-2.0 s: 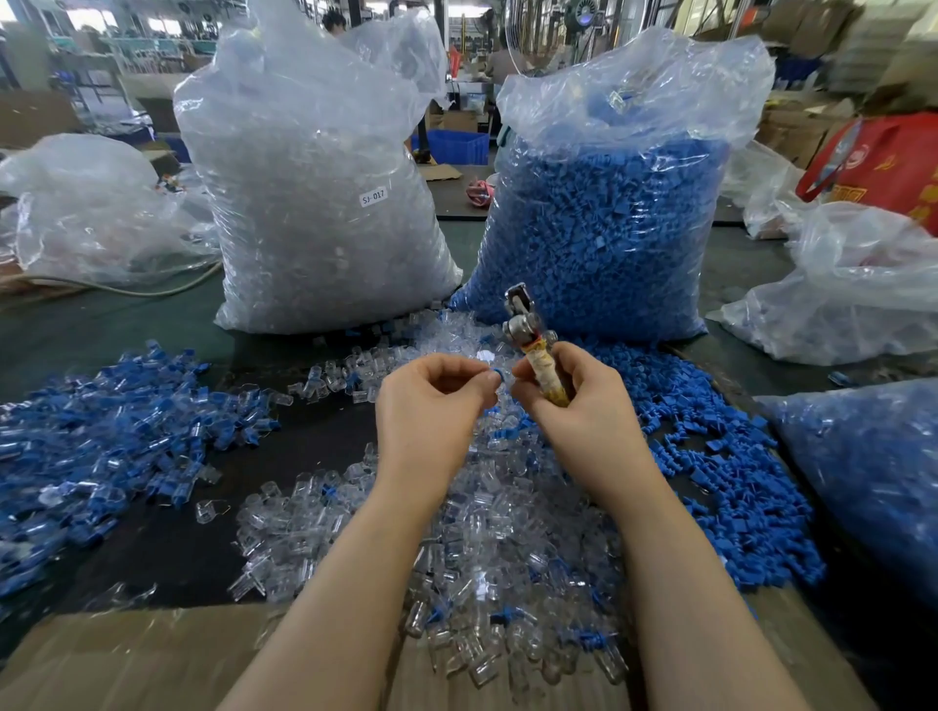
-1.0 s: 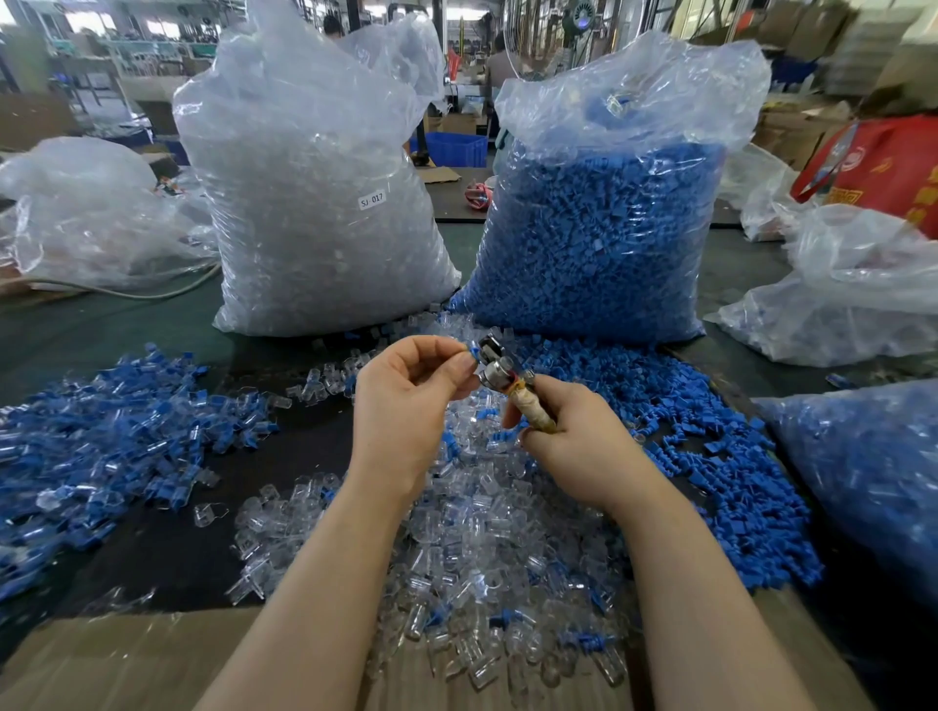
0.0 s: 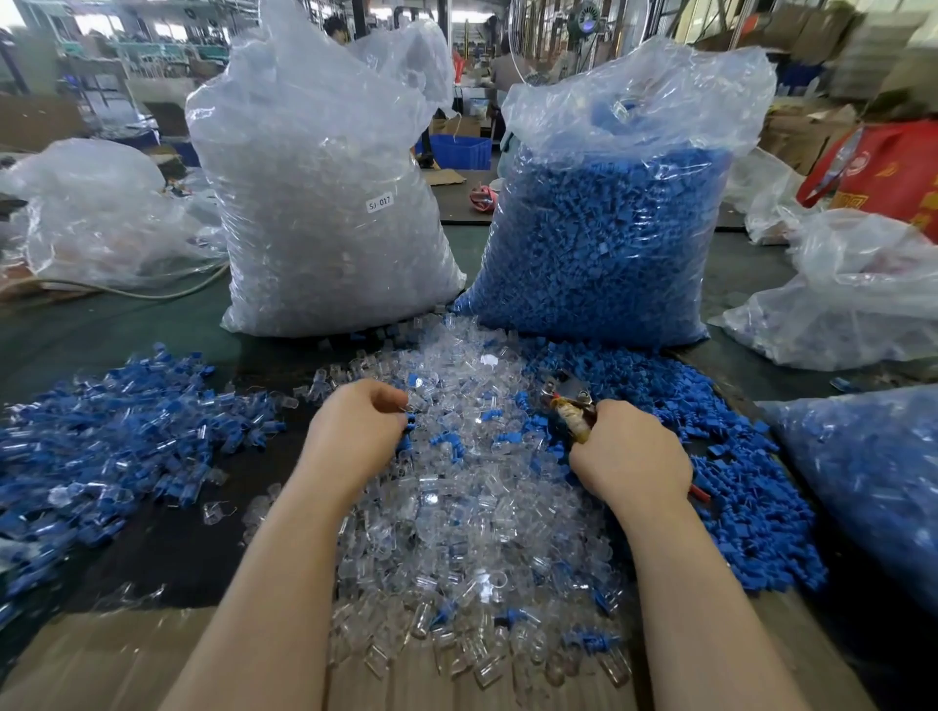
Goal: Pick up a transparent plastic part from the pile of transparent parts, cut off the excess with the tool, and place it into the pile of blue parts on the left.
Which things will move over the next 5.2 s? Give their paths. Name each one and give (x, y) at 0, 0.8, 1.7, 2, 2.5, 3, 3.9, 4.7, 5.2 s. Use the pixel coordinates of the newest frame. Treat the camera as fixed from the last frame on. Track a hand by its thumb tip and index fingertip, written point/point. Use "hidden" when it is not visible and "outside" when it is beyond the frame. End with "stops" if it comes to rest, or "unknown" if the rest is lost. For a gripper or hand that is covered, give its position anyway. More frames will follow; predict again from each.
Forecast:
metal pliers with taped handle: (573, 415) (573, 385) (563, 366) (556, 363) (548, 355) (543, 355) (529, 386) (521, 390) (581, 389)
small transparent plastic part: hidden hidden hidden (455, 391) (490, 372) (499, 376) (486, 359) (482, 359) hidden
small blue plastic insert: hidden hidden hidden (527, 392) (512, 377) (510, 375) (491, 356) (487, 353) hidden
left hand: (394, 416)/(410, 397) (450, 423)/(450, 409) (459, 423)/(463, 420) (462, 388)/(473, 373) (494, 386)/(487, 364) (505, 384)/(501, 371) (483, 367)/(483, 359) (479, 366)/(479, 357) (237, 406)/(245, 386)
right hand: (582, 437)/(598, 436) (566, 406)/(588, 411) (539, 390)/(552, 382) (536, 389)/(536, 383) (518, 379)/(533, 389) (515, 377)/(531, 385) (520, 424)/(514, 414) (528, 429)/(518, 424) (586, 412)/(602, 420)

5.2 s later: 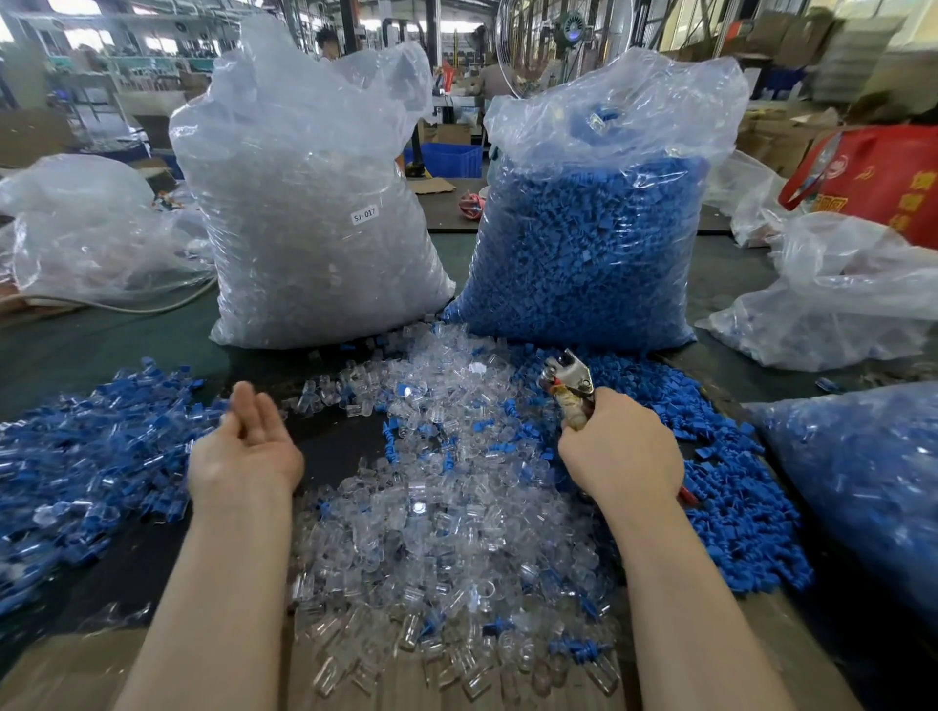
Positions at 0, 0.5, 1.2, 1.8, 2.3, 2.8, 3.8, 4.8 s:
metal pliers with taped handle: (569, 394) (563, 415) (559, 398) (566, 368) (567, 350) (555, 350) (535, 350) (522, 389)
small transparent plastic part: hidden hidden hidden hidden (483, 387) (478, 371) (492, 371) (482, 363)
small blue plastic insert: hidden hidden hidden hidden (524, 380) (511, 377) (503, 369) (486, 357)
left hand: (225, 420)/(233, 399) (385, 410)/(387, 394) (435, 428)/(437, 391) (454, 412)/(454, 413) (479, 398)/(484, 375) (483, 378)/(474, 380) (504, 377)/(494, 376) (475, 365)/(475, 366)
right hand: (574, 417)/(590, 425) (570, 443)/(584, 438) (564, 420)/(580, 416) (550, 387)/(561, 403) (533, 380)/(539, 385) (515, 374)/(527, 385) (507, 379)/(509, 383) (525, 435)/(506, 431)

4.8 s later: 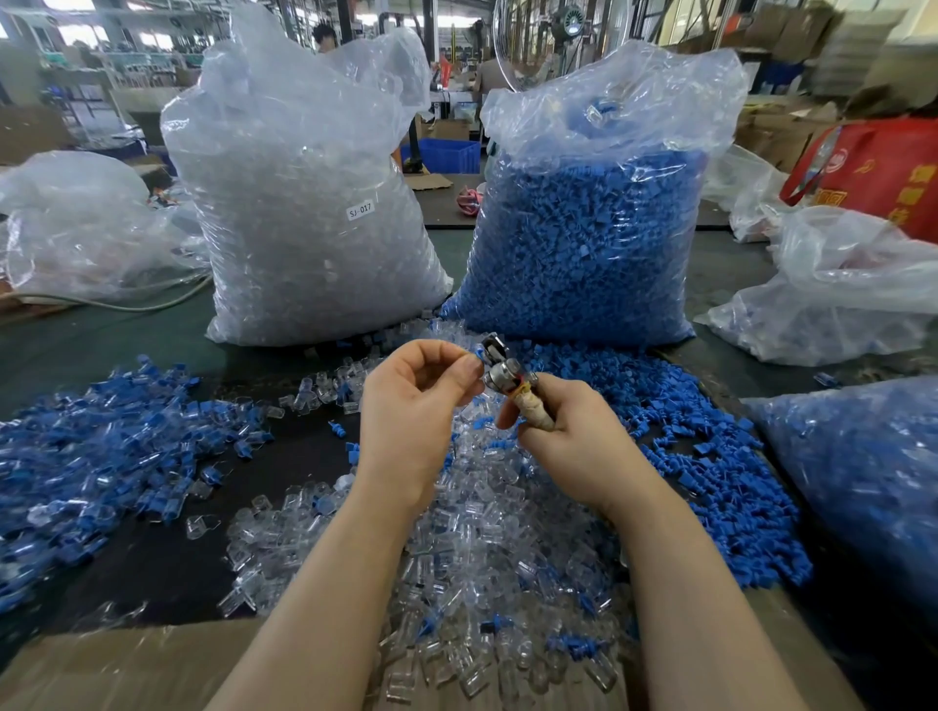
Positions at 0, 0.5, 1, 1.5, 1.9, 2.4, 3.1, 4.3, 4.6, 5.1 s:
metal pliers with taped handle: (519, 386) (555, 379) (562, 413) (555, 414) (569, 398) (546, 423) (545, 389) (535, 349) (531, 350) (525, 367)
small transparent plastic part: (478, 359) (298, 365) hidden hidden hidden hidden hidden hidden hidden hidden
small transparent plastic part: hidden hidden hidden hidden hidden (401, 404) (439, 425) (479, 373) (486, 372) (476, 371)
small blue plastic insert: (482, 353) (302, 362) hidden hidden hidden hidden hidden hidden hidden hidden
left hand: (471, 361)/(471, 362) (304, 360)/(307, 360) (255, 356)/(267, 355) (379, 425)/(404, 410) (381, 425)/(396, 427) (395, 397)/(401, 406) (439, 418)/(439, 429) (485, 386)/(472, 372) (494, 383)/(486, 370) (479, 377)/(475, 367)
right hand: (522, 431)/(503, 427) (551, 399)/(561, 416) (566, 437)/(583, 433) (560, 435)/(573, 435) (574, 419)/(585, 426) (547, 441)/(564, 445) (552, 417)/(555, 417) (498, 372)/(512, 376) (498, 372)/(510, 375) (505, 401)/(497, 392)

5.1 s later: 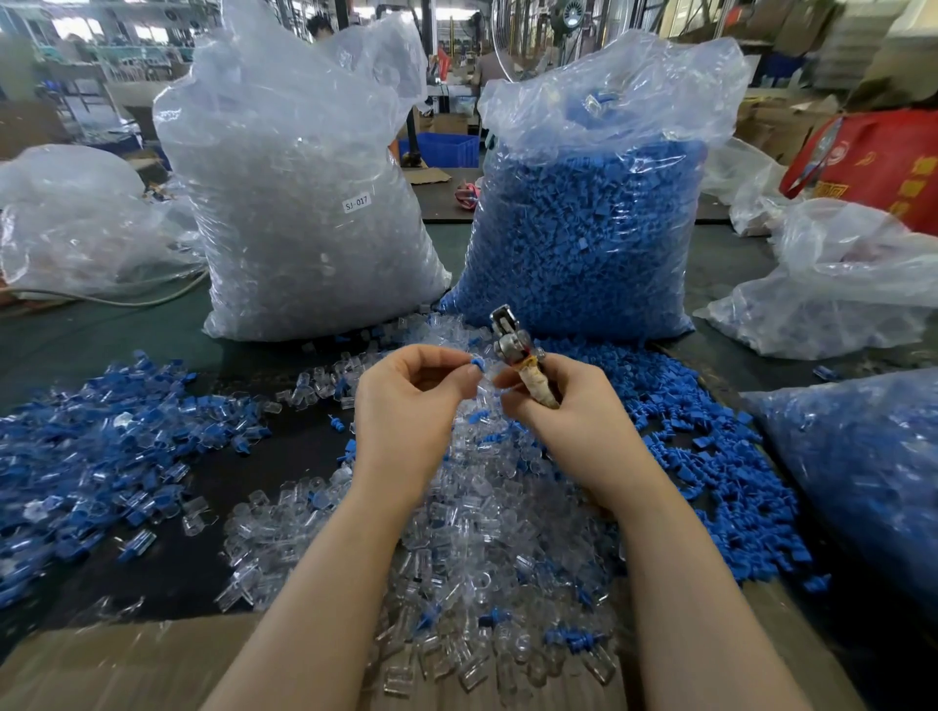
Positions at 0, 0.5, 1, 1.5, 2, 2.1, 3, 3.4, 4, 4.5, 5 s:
metal pliers with taped handle: (523, 361) (517, 385) (515, 387) (558, 378) (563, 399) (558, 404) (566, 399) (566, 388) (537, 421) (541, 406) (541, 364)
small transparent plastic part: hidden hidden hidden hidden hidden hidden (392, 436) (385, 401) (426, 397) (438, 396) (472, 394)
right hand: (503, 395)/(495, 386) (507, 424)/(494, 415) (524, 426)/(504, 425) (556, 399)/(565, 413) (568, 426)/(578, 427) (563, 426)/(576, 425) (568, 421)/(587, 414) (562, 416)/(576, 430) (534, 439)/(556, 443) (542, 424)/(560, 426) (518, 391)/(524, 391)

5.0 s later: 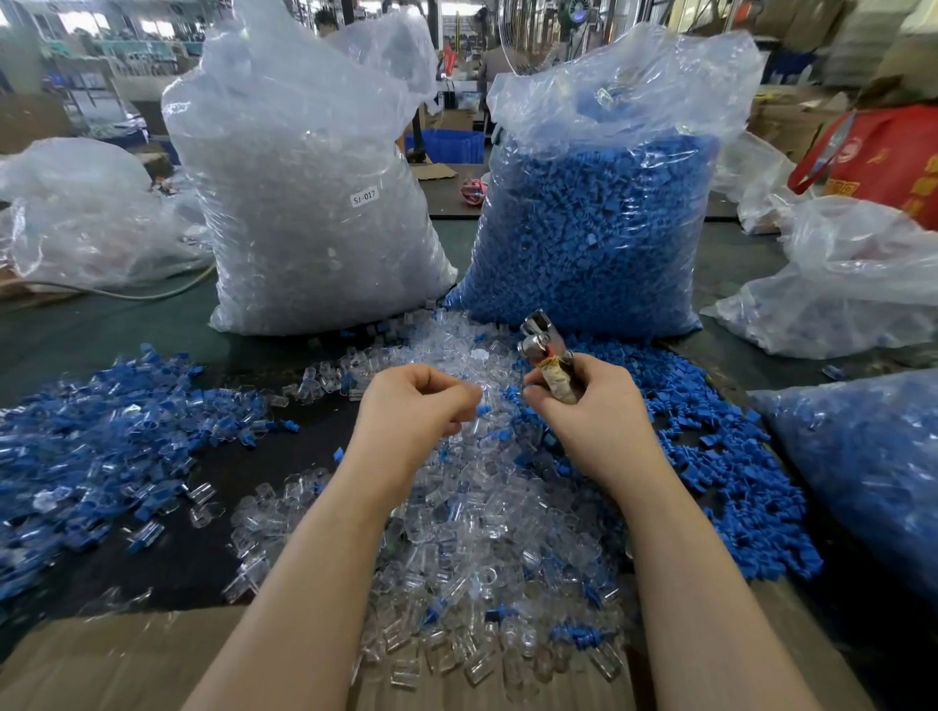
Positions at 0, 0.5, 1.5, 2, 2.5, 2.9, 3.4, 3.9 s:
metal pliers with taped handle: (550, 361) (538, 366) (528, 351) (530, 373) (523, 381) (517, 374) (515, 380) (558, 410)
small transparent plastic part: (479, 390) (478, 391) (492, 380) (479, 360) (481, 355) (478, 350) (478, 353) hidden
small blue plastic insert: (513, 393) (509, 392) (502, 378) (485, 357) (486, 350) (483, 344) (482, 345) hidden
left hand: (478, 390)/(469, 400) (478, 394)/(469, 390) (495, 381)/(496, 375) (477, 363)/(477, 361) (474, 361)/(478, 357) (475, 355)/(478, 350) (473, 357)/(476, 354) (275, 369)/(285, 368)
right hand: (526, 387)/(532, 387) (512, 395)/(524, 390) (508, 384)/(513, 372) (517, 406)/(517, 403) (526, 416)/(512, 409) (516, 415)/(514, 400) (517, 421)/(508, 415) (527, 427)/(579, 415)

